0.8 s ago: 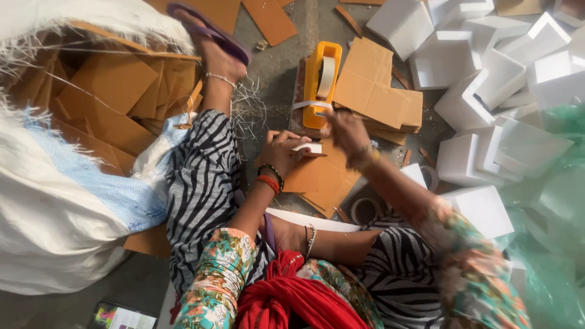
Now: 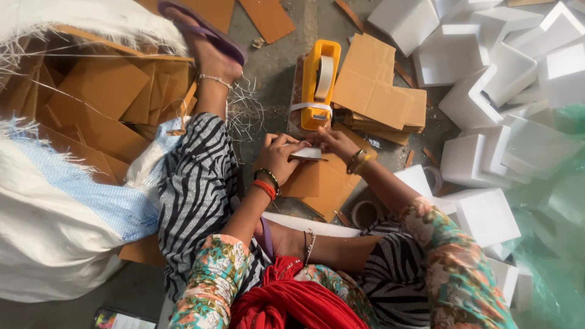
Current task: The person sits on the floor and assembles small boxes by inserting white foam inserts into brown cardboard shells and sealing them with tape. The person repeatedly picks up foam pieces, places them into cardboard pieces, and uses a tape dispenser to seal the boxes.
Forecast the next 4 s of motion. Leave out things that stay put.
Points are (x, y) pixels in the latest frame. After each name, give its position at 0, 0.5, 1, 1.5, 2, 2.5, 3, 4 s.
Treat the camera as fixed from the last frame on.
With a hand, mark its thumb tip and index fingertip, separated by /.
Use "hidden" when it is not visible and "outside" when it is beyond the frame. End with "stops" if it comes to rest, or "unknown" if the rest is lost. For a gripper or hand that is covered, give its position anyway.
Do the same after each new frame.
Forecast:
white foam corner with brown cardboard shell: (303, 168) (304, 171) (303, 149) (298, 163) (301, 163) (303, 163) (304, 162) (312, 162)
left hand: (298, 159)/(307, 145) (300, 163)/(311, 151) (284, 150)/(286, 140) (302, 147)/(298, 129) (303, 147)/(301, 142) (305, 156)/(306, 140) (298, 154)/(309, 139) (320, 171)/(299, 141)
right hand: (320, 130)/(310, 138) (319, 138)/(317, 139) (333, 124)/(320, 128) (307, 155)/(303, 135) (327, 112)/(325, 123) (313, 157)/(323, 144) (321, 130)/(320, 128) (345, 165)/(342, 151)

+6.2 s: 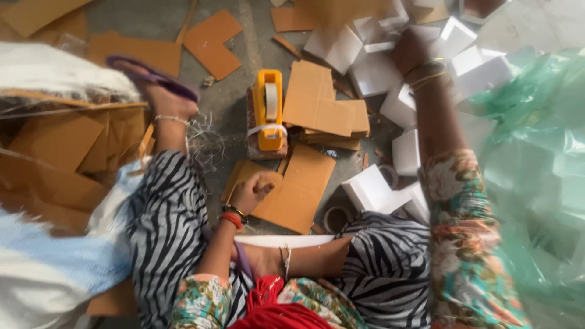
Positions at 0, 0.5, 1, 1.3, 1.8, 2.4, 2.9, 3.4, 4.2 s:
white foam corner insert: (399, 105) (399, 105) (400, 97) (305, 198) (289, 205) (289, 198) (284, 192) (281, 194) (283, 182)
L-shaped brown cardboard piece: (315, 102) (315, 102) (315, 102) (315, 102) (315, 102) (313, 105) (340, 117) (311, 158) (287, 206)
left hand: (274, 193)/(268, 182) (269, 197)/(259, 203) (257, 186)/(250, 179) (254, 197)/(238, 174) (273, 192)/(256, 171) (269, 203)/(266, 171) (266, 194)/(264, 165) (265, 194)/(263, 169) (264, 188)/(263, 172)
right hand: (381, 59)/(382, 56) (386, 97)/(397, 81) (421, 104)/(420, 96) (329, 181)/(333, 164) (306, 198)/(302, 169) (282, 122)/(274, 97) (338, 131)/(328, 122) (333, 180)/(311, 159) (290, 227)/(274, 207)

